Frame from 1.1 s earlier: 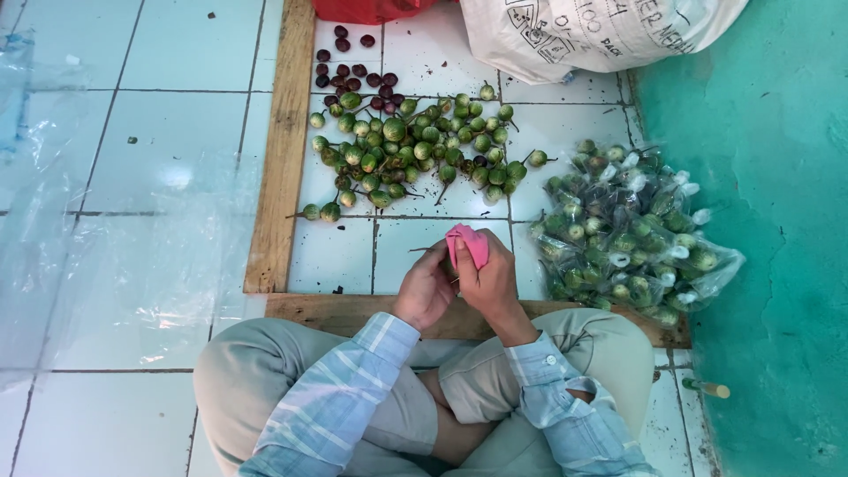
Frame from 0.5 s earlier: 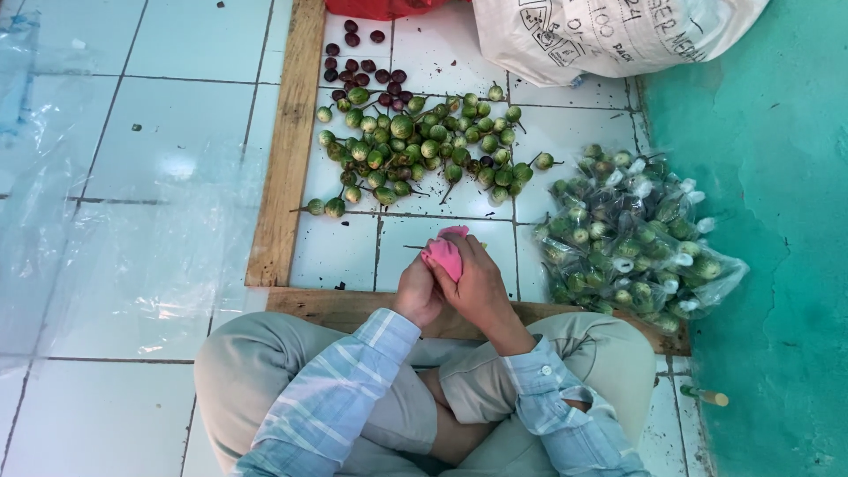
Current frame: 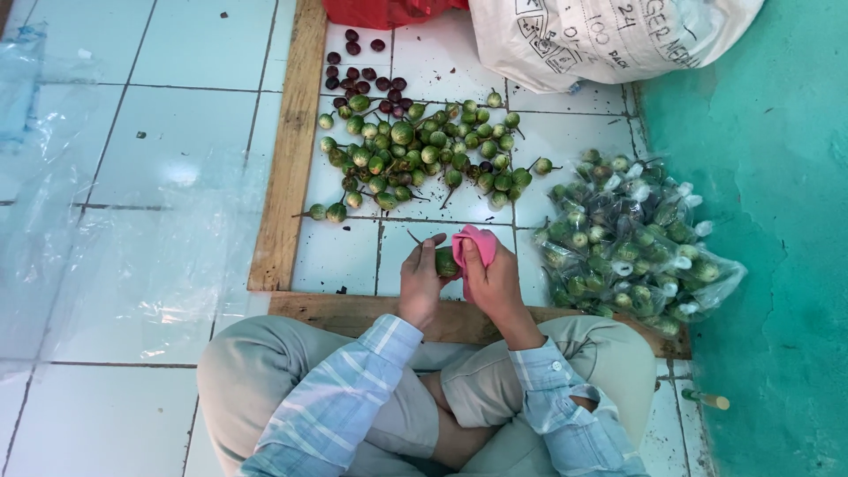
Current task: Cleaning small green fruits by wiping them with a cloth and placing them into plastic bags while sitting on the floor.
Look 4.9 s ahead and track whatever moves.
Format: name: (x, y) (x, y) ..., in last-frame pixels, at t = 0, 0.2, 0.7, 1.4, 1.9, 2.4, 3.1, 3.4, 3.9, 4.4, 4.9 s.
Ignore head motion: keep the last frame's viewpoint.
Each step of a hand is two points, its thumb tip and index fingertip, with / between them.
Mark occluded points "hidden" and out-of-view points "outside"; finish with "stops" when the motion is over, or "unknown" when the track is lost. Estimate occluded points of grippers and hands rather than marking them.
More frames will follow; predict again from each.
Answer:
pink cloth: (474, 246) (467, 248) (488, 245) (484, 248) (508, 241) (495, 244) (509, 239) (500, 240) (514, 238) (501, 241) (534, 230)
small green fruit with stem: (447, 261) (450, 265) (460, 277) (467, 286) (454, 265) (463, 268) stops
left hand: (430, 237)/(443, 234) (456, 253)/(460, 252) (476, 277)/(458, 238) (467, 269)/(464, 234) (467, 263)/(452, 236) (480, 273)/(462, 246) (467, 251)/(477, 259) (466, 250)/(476, 266) (458, 249)/(469, 257) (460, 249)/(468, 268) (457, 250)/(473, 267)
right hand: (471, 242)/(466, 253) (456, 242)/(466, 223) (476, 247)/(478, 227) (465, 251)/(470, 245) (508, 226)/(509, 241) (467, 246)/(482, 242) (486, 229)/(502, 224) (469, 240)/(489, 224) (513, 224)/(520, 233) (483, 234)/(496, 232) (527, 216)/(535, 221)

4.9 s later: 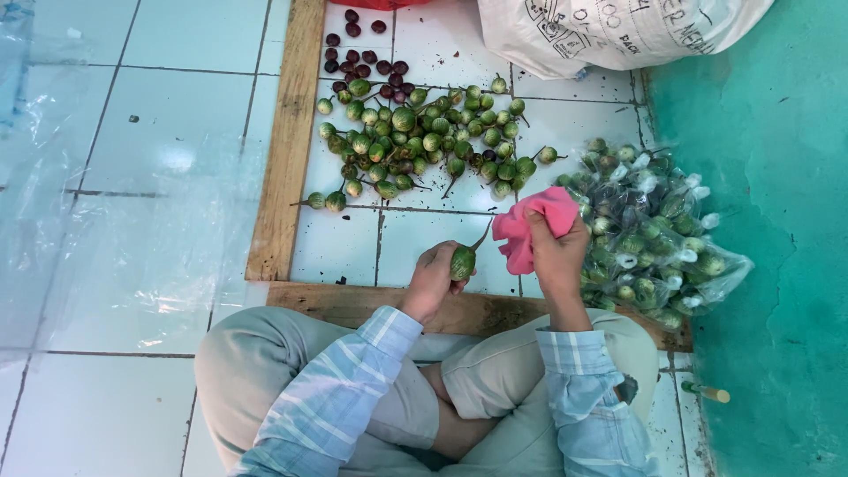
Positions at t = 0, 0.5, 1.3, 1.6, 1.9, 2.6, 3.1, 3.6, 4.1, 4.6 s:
pink cloth: (534, 223) (466, 248) (482, 244) (482, 258) (483, 244) (486, 244) (483, 244) (478, 241) (504, 240) (501, 239)
small green fruit with stem: (462, 262) hidden hidden (473, 243) (465, 239) (475, 240) (468, 241) (463, 239) (457, 237) (441, 248)
left hand: (455, 242)/(471, 259) (447, 237)/(461, 236) (475, 246)/(471, 223) (473, 242)/(470, 233) (463, 241)/(462, 221) (466, 245)/(470, 227) (465, 242)/(465, 226) (465, 245)/(467, 232) (443, 228)/(446, 226) (436, 234)/(438, 239)
right hand: (527, 208)/(535, 213) (453, 238)/(458, 222) (475, 230)/(470, 246) (491, 228)/(482, 249) (473, 231)/(469, 238) (484, 220)/(474, 217) (481, 231)/(478, 229) (466, 225)/(464, 222) (511, 224)/(505, 240) (500, 221)/(493, 229)

